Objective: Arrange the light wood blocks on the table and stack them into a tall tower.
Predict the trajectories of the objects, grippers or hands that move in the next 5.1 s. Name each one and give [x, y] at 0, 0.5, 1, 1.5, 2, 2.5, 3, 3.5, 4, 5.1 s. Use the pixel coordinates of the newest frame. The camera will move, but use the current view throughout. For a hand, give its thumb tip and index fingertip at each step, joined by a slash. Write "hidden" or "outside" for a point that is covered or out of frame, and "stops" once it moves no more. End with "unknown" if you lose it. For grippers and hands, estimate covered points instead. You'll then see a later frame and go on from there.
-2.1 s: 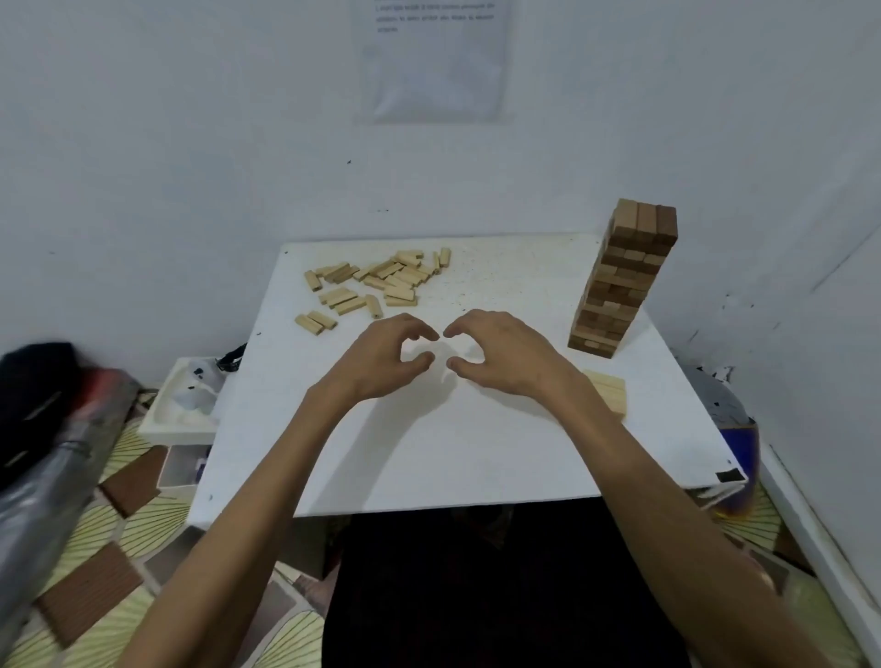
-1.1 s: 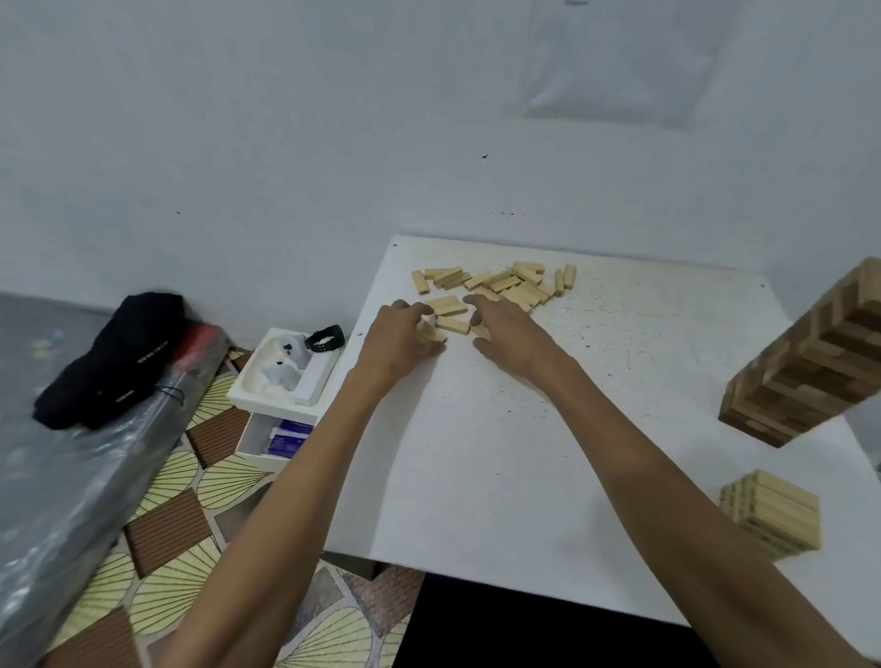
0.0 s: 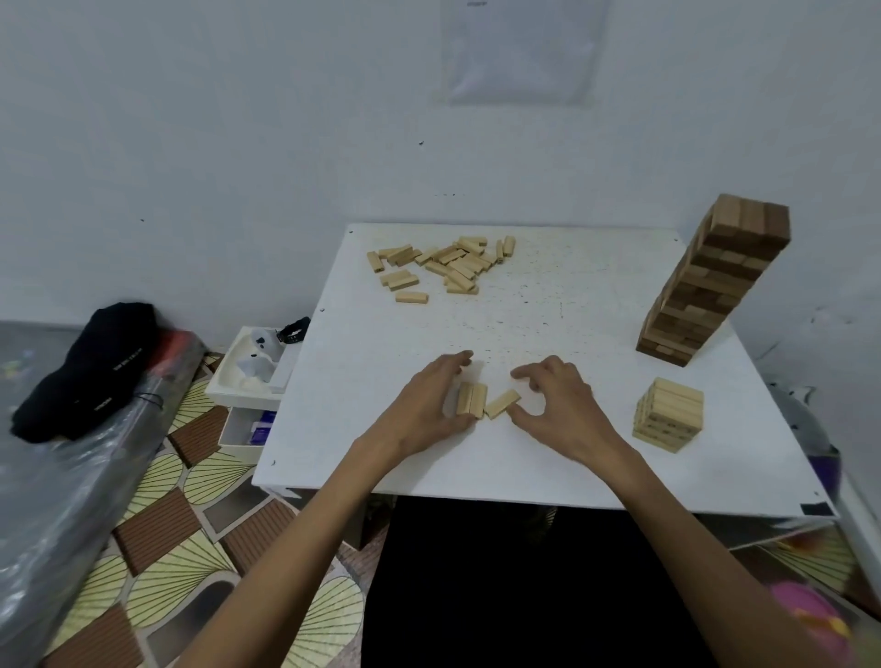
set of three light wood blocks: [480, 401] [484, 400] [484, 400] [500, 389] [591, 369] [678, 391] [684, 396] stops
left hand: [479, 418]/[469, 353] [470, 424]/[466, 359] [480, 417]/[473, 381] [496, 410]/[492, 373] [585, 391]/[582, 351] [671, 408]/[666, 370] [683, 413]/[676, 376] [683, 412]/[674, 375] [675, 414]/[672, 377] [667, 413]/[669, 374]
right hand: [510, 406]/[512, 372] [510, 405]/[499, 366] [489, 420]/[485, 382] [505, 410]/[503, 371] [597, 393]/[596, 348] [680, 416]/[677, 372] [681, 420]/[685, 378] [687, 421]/[689, 380] stops

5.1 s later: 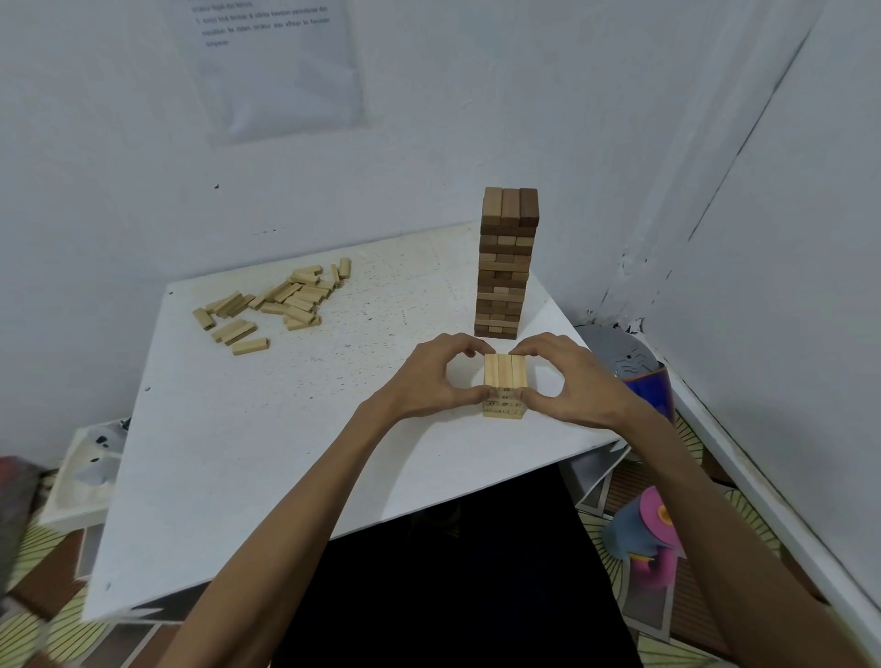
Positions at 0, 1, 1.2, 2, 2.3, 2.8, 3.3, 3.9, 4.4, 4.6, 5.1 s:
set of three light wood blocks: hidden hidden hidden hidden [285, 324] [294, 347] [329, 412] [339, 411] stops
left hand: [494, 389]/[492, 353] [480, 379]/[476, 345] [437, 372]/[439, 344] [259, 358]/[260, 341] [245, 356]/[255, 332] [256, 368]/[250, 328] [306, 419]/[301, 389] [333, 427]/[323, 380] [337, 433]/[322, 392] [340, 432]/[334, 403] [338, 433]/[332, 405]
right hand: [515, 393]/[510, 354] [491, 380]/[490, 332] [454, 367]/[450, 332] [303, 342]/[302, 323] [298, 330]/[309, 312] [313, 350]/[309, 321] [353, 418]/[348, 407] [353, 423]/[356, 391] [350, 428]/[344, 400] stops

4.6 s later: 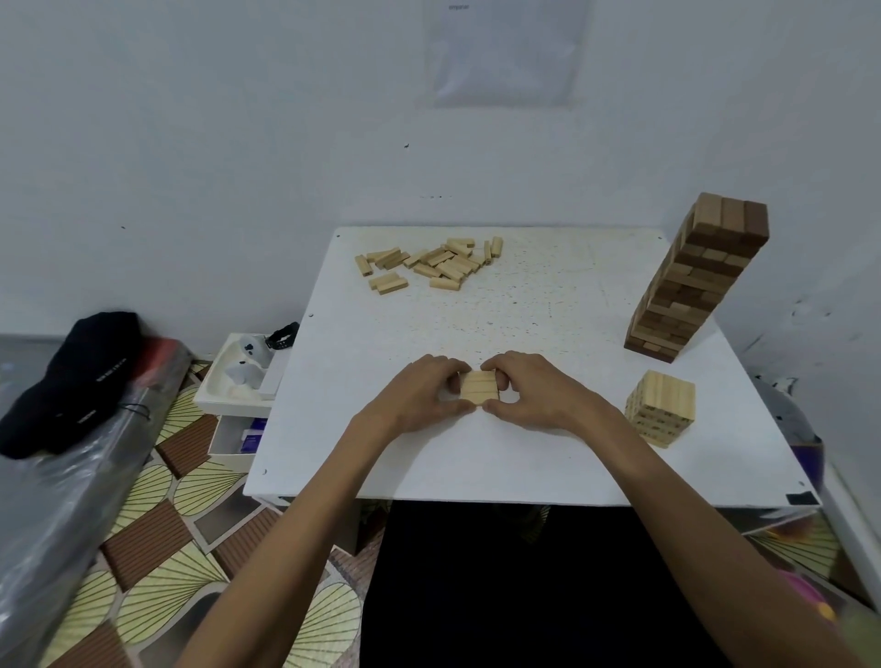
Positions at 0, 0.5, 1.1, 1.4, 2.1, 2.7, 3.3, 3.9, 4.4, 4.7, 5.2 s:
set of three light wood blocks: [479, 387] [478, 388] [481, 389] [502, 366] [654, 371] [672, 386] stops
left hand: [475, 404]/[472, 374] [470, 404]/[468, 376] [472, 404]/[468, 375] [495, 387]/[491, 355] [644, 390]/[643, 354] [659, 399]/[658, 364] [661, 399]/[661, 366] [662, 401]/[661, 366] [657, 407]/[663, 362] [646, 380]/[654, 344] [536, 331]/[547, 319]
right hand: [484, 402]/[481, 372] [490, 403]/[482, 378] [493, 407]/[484, 378] [512, 387]/[509, 351] [666, 399]/[671, 357] [681, 409]/[687, 369] [680, 410]/[688, 370] [682, 411]/[690, 371] [679, 415]/[687, 366] [677, 404]/[688, 347] [559, 352]/[566, 309]

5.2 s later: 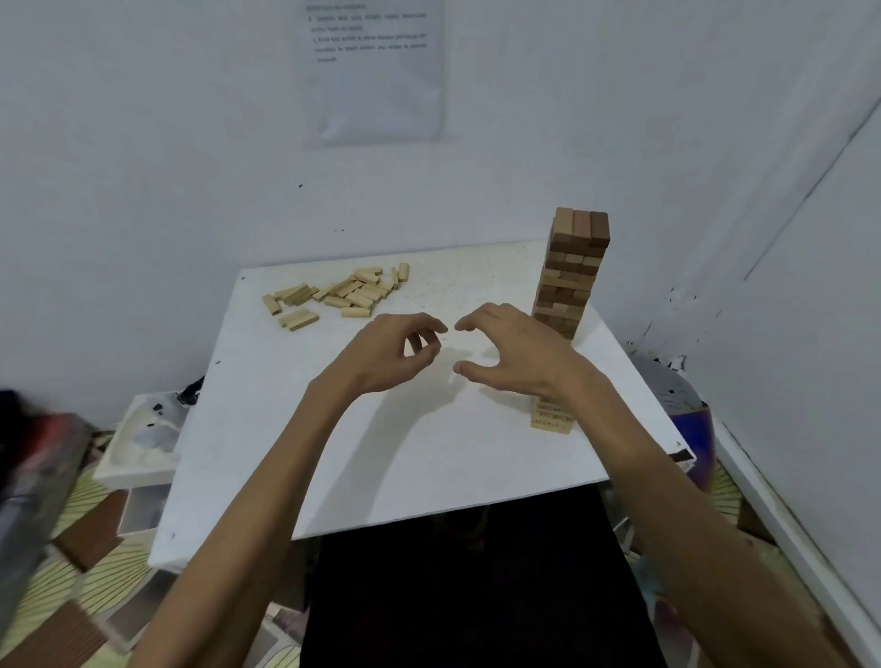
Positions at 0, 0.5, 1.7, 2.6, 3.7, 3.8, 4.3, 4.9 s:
set of three light wood blocks: hidden hidden [347, 337] [388, 424] [394, 427] [394, 426] [398, 416] [471, 356]
left hand: [434, 345]/[444, 333] [343, 333]/[349, 326] [313, 347]/[288, 307] [377, 440]/[360, 385] [391, 446]/[386, 406] [393, 443]/[390, 407] [397, 432]/[393, 396] [469, 373]/[468, 337]
right hand: [454, 361]/[457, 321] [377, 341]/[375, 322] [353, 343]/[363, 287] [411, 439]/[406, 416] [402, 446]/[401, 399] [401, 447]/[398, 405] [403, 434]/[398, 398] [477, 377]/[474, 338]

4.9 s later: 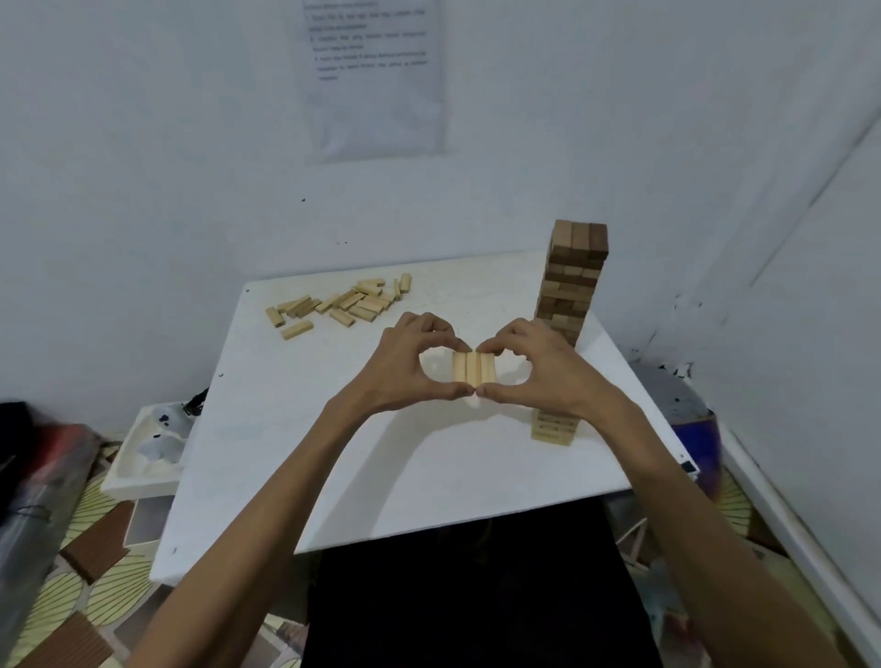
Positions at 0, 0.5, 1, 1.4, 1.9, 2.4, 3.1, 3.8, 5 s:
set of three light wood blocks: [474, 369] [556, 376] [565, 384] stops
set of three light wood blocks: hidden hidden hidden hidden hidden hidden hidden [356, 310] [366, 328]
left hand: [472, 386]/[471, 350] [553, 394]/[551, 357] [562, 397]/[559, 364] [567, 400]/[563, 368] [564, 404]/[560, 371] [534, 395]/[530, 351] [408, 358]/[410, 335] [352, 326]/[316, 290] [358, 341]/[332, 309]
right hand: [479, 391]/[476, 350] [561, 398]/[562, 361] [568, 404]/[569, 368] [570, 409]/[571, 371] [570, 408]/[571, 371] [601, 389]/[591, 350] [431, 358]/[429, 329] [369, 317]/[366, 292] [378, 331]/[375, 296]

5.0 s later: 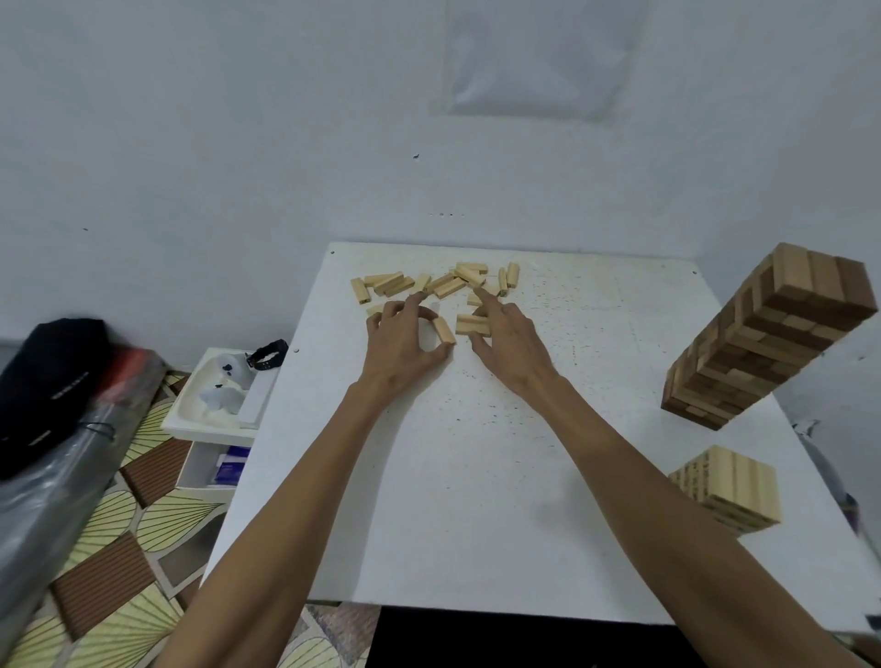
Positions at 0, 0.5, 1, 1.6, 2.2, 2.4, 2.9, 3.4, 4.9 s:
set of three light wood blocks: [463, 326] [484, 414] [497, 466] [496, 467] [495, 468] [496, 468] [497, 466] [503, 467] [753, 469]
left hand: [451, 342]/[427, 296] [458, 432]/[445, 358] [458, 472]/[471, 405] [502, 508]/[476, 418] [485, 486]/[478, 430] [484, 488]/[487, 448] [484, 485]/[482, 446] [495, 496]/[490, 447] [734, 493]/[725, 443]
right hand: [477, 333]/[479, 290] [495, 435]/[503, 362] [516, 485]/[504, 454] [514, 482]/[511, 441] [503, 492]/[498, 449] [503, 493]/[501, 445] [506, 488]/[503, 445] [510, 493]/[510, 449] [769, 504]/[774, 451]

